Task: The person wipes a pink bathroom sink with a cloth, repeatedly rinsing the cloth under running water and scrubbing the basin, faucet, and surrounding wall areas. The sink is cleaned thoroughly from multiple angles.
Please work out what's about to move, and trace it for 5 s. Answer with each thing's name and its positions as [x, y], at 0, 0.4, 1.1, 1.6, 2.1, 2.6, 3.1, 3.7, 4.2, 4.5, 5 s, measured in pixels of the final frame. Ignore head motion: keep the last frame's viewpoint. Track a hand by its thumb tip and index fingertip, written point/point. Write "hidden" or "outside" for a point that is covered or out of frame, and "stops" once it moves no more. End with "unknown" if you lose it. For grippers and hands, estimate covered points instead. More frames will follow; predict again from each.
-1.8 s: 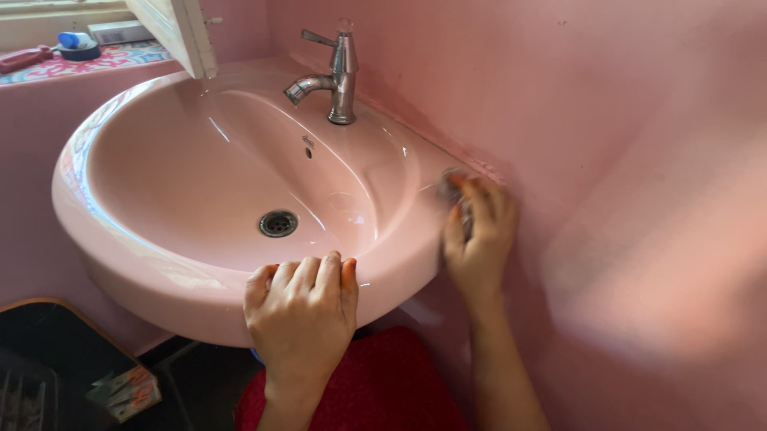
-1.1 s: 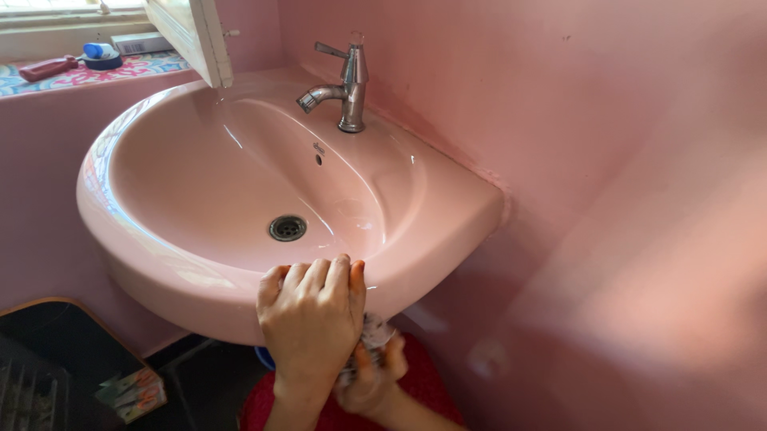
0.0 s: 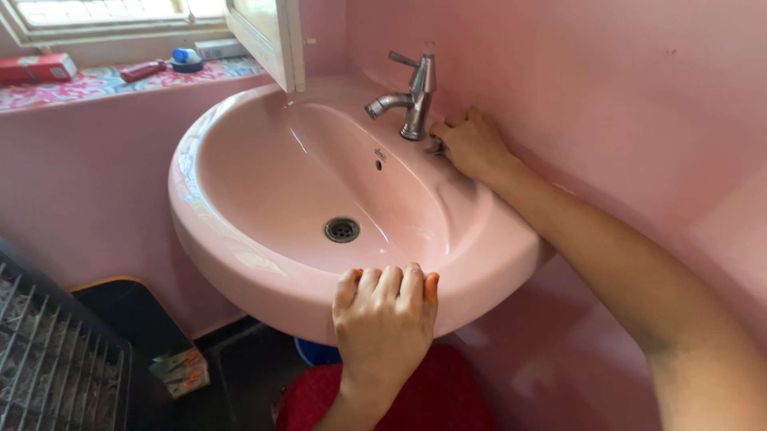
frayed grey-pink cloth: [437, 145] [458, 157] [425, 90] [423, 88] [409, 33] [392, 59] [381, 77] [369, 98] [429, 164] [431, 154] [435, 139]
left hand: [433, 274]/[412, 277] [433, 277]/[415, 281] [394, 77]/[399, 42] [380, 106]/[393, 53] [349, 107]/[353, 110] [359, 119]/[356, 114] [338, 95]/[342, 101] [337, 99]/[342, 104] stops
right hand: [446, 147]/[432, 136] [460, 146]/[445, 137] [431, 42]/[434, 62] [419, 49]/[426, 45] [421, 56]/[412, 28] [408, 72]/[396, 47] [391, 99]/[384, 84] [385, 107]/[367, 102] [407, 131]/[403, 113] [393, 128]/[387, 118] [448, 79]/[459, 67]

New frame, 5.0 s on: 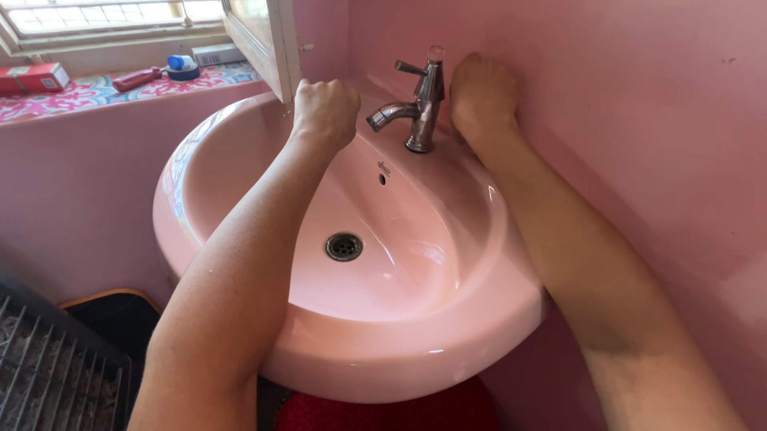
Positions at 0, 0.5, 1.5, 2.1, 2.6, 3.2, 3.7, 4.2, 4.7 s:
frayed grey-pink cloth: [446, 153] [450, 136] [450, 143] [406, 149] [472, 141] [442, 150] [395, 152] [395, 135] [301, 203]
left hand: [337, 114]/[342, 116] [336, 115]/[341, 117] [357, 108]/[360, 113] [382, 126]/[381, 119] [374, 123]/[376, 116] [375, 123]/[375, 119] [373, 80]/[363, 103] [364, 195]/[377, 179] [296, 170]/[289, 149]
right hand: [461, 86]/[473, 72] [452, 98]/[460, 104] [448, 108]/[454, 98] [404, 111]/[398, 102] [469, 104]/[484, 92] [449, 126]/[433, 127] [416, 99]/[392, 74] [418, 47]/[417, 17] [447, 62]/[427, 17]

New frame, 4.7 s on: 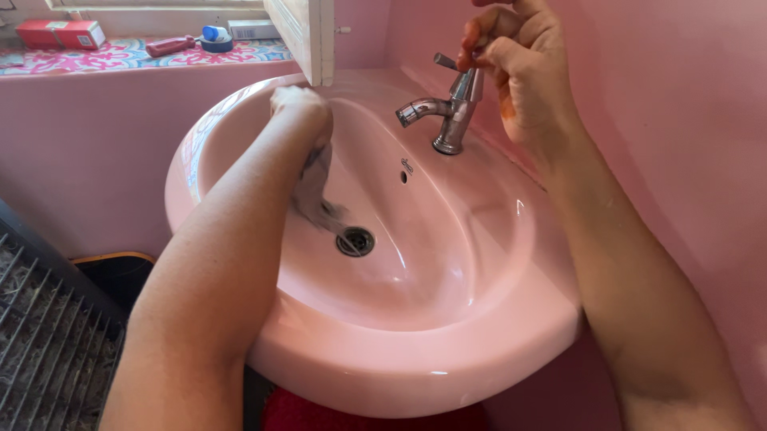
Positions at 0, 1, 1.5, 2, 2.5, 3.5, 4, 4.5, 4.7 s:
frayed grey-pink cloth: [314, 189] [380, 138] [368, 106] [355, 127] [371, 155] [332, 112] [320, 115] [285, 117] [338, 183]
left hand: [314, 155]/[308, 132] [408, 114]/[420, 99] [375, 106]/[375, 90] [358, 113]/[370, 97] [383, 144]/[418, 125] [325, 116]/[351, 101] [324, 129]/[324, 105] [276, 128]/[283, 112] [307, 157]/[311, 136]
right hand: [489, 57]/[474, 5] [468, 88]/[444, 67] [460, 86]/[435, 78] [466, 87]/[441, 78] [468, 85]/[451, 78] [463, 100]/[444, 95] [400, 146]/[380, 140] [394, 153]/[384, 148] [393, 155]/[383, 151]

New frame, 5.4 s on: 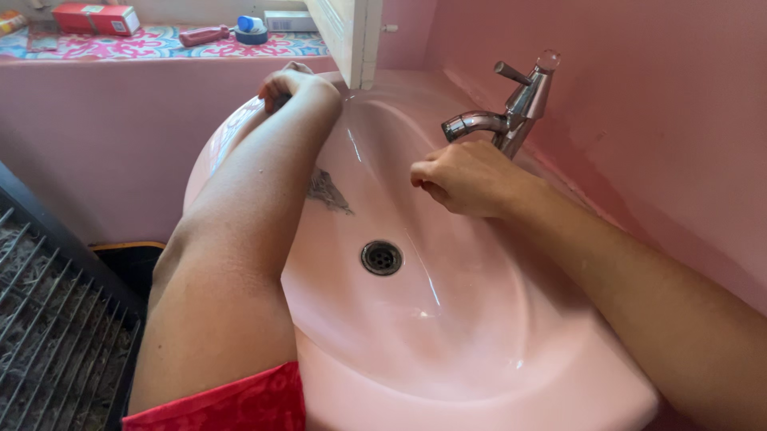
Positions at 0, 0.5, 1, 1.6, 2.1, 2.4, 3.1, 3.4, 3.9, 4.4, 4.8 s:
frayed grey-pink cloth: [324, 189] [374, 232] [410, 139] [421, 181] [432, 229] [431, 225] [428, 217] [438, 285] [441, 220] [438, 289] [448, 249]
left hand: [286, 121]/[278, 111] [320, 144]/[305, 138] [390, 164]/[408, 143] [393, 185]/[400, 196] [411, 225]/[419, 234] [408, 180]/[420, 179] [398, 207]/[425, 233] [428, 259]/[442, 279] [430, 185]/[440, 207] [425, 263]/[439, 286] [411, 228]/[439, 268]
right hand: [430, 187]/[420, 185] [432, 201]/[420, 194] [452, 143]/[435, 131] [469, 135]/[452, 125] [460, 158]/[447, 152] [464, 160]/[447, 153] [470, 145]/[454, 137] [472, 140]/[453, 132] [476, 143]/[458, 136] [476, 141]/[459, 137] [482, 140]/[464, 137]

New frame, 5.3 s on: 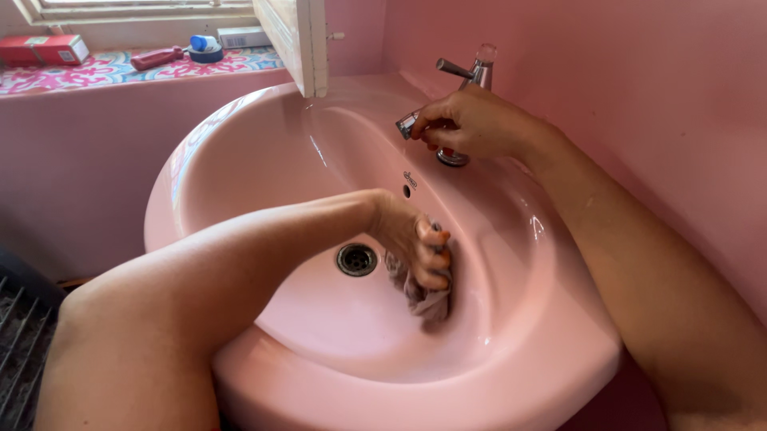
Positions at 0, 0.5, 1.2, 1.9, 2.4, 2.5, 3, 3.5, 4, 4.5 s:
frayed grey-pink cloth: [422, 285] [422, 263] [412, 252] [409, 231] [419, 294] [403, 269] [394, 190] [383, 179] [389, 166] [413, 188]
left hand: [419, 260]/[428, 299] [399, 236]/[440, 263] [412, 224]/[433, 262] [390, 220]/[411, 252] [406, 274]/[424, 300] [389, 256]/[403, 285] [372, 183]/[393, 193] [361, 167]/[381, 161] [376, 159]/[413, 141] [402, 182]/[426, 160]
right hand: [430, 137]/[415, 135] [434, 136]/[418, 132] [438, 114]/[425, 108] [441, 112]/[431, 108] [440, 122]/[427, 122] [440, 124]/[426, 121] [439, 118]/[427, 117] [439, 123]/[424, 122] [443, 128]/[427, 124] [445, 131]/[430, 128]

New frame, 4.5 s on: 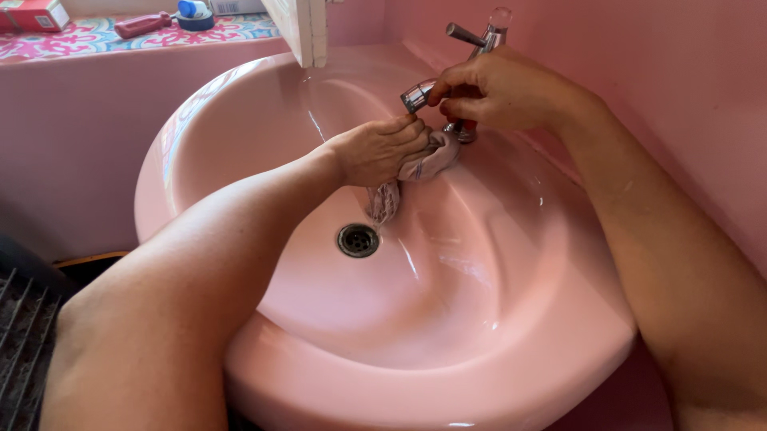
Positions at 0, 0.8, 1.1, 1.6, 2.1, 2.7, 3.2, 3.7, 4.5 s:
frayed grey-pink cloth: [413, 168] [399, 181] [377, 159] [341, 151] [330, 170] [385, 133] [391, 140] [325, 151] [386, 261]
left hand: [402, 161]/[427, 138] [385, 169]/[407, 160] [358, 154]/[375, 153] [327, 129]/[371, 119] [345, 129]/[351, 97] [397, 102]/[414, 70] [378, 152]/[401, 102] [307, 148]/[310, 87] [365, 270]/[409, 258]
right hand: [450, 107]/[434, 103] [446, 117]/[433, 113] [447, 117]/[434, 112] [427, 139]/[416, 133] [433, 127]/[416, 126] [427, 119]/[411, 111] [427, 118]/[411, 110] [426, 132]/[413, 124] [429, 135]/[418, 128]

